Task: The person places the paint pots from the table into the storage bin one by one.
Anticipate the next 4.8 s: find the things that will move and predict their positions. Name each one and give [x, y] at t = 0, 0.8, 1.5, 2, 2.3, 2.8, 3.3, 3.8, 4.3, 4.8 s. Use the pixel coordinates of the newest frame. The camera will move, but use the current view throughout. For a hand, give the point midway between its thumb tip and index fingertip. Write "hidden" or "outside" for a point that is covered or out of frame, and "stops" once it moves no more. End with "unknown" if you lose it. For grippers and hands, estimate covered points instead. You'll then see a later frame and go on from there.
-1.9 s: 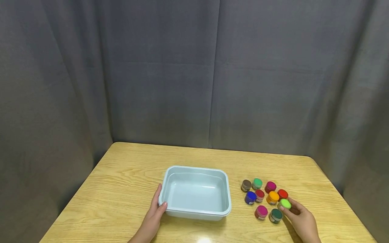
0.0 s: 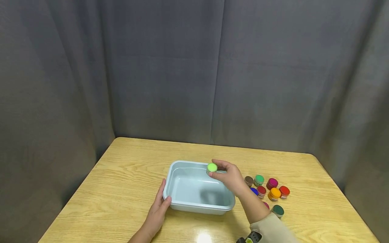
lime green paint pot: [212, 169] [187, 173] [181, 179] stops
right hand: [210, 164] [186, 170] [181, 176] [182, 174] [188, 170] [210, 163] [239, 169] [260, 180] [271, 191] [271, 199]

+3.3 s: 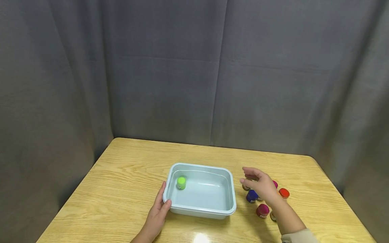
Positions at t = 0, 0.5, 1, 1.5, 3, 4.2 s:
dark green paint pot: [273, 217] [273, 217] [273, 217] [278, 214] [270, 195] [227, 178]
right hand: [239, 171] [260, 182] [271, 193] [271, 201] [265, 187] [224, 171]

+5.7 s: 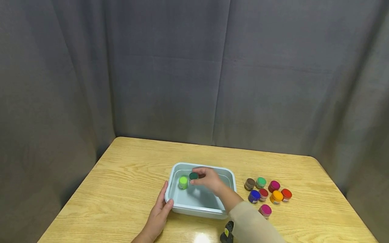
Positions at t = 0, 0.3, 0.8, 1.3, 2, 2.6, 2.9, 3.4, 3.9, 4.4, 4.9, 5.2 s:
right hand: [192, 174] [191, 177] [191, 179] [192, 177] [204, 170] [227, 166] [238, 170] [254, 183] [260, 196] [260, 200] stops

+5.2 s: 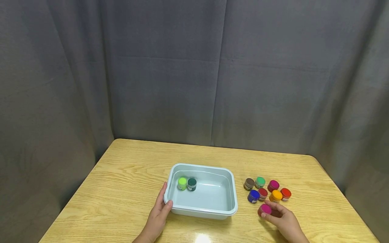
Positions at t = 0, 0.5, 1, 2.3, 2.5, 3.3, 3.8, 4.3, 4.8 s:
bright pink paint pot: [265, 211] [264, 205] [259, 193] [212, 175] [208, 176] [203, 180] [200, 182] stops
right hand: [259, 201] [258, 196] [253, 186] [209, 171] [205, 171] [201, 177] [198, 180] [197, 179] [203, 176]

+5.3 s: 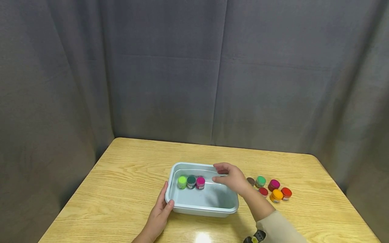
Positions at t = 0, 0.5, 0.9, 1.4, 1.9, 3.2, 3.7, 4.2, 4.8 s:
bright red paint pot: [286, 194] [286, 194] [286, 194] [286, 194] [286, 194] [288, 184] [270, 176] [253, 173] [229, 172]
right hand: [213, 169] [236, 167] [254, 169] [275, 175] [282, 182] [282, 178] [265, 171] [249, 167] [226, 166]

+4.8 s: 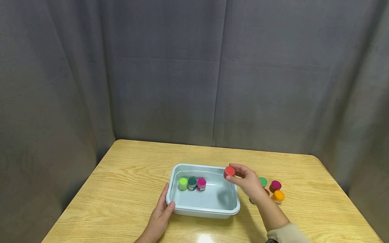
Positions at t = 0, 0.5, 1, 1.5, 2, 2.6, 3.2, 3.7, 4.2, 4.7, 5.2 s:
bright red paint pot: [230, 173] [216, 174] [212, 179] [211, 182] stops
right hand: [227, 167] [213, 169] [209, 177] [208, 179] [208, 180] [208, 179] [212, 174] [228, 169] [250, 170] [267, 177] [273, 184]

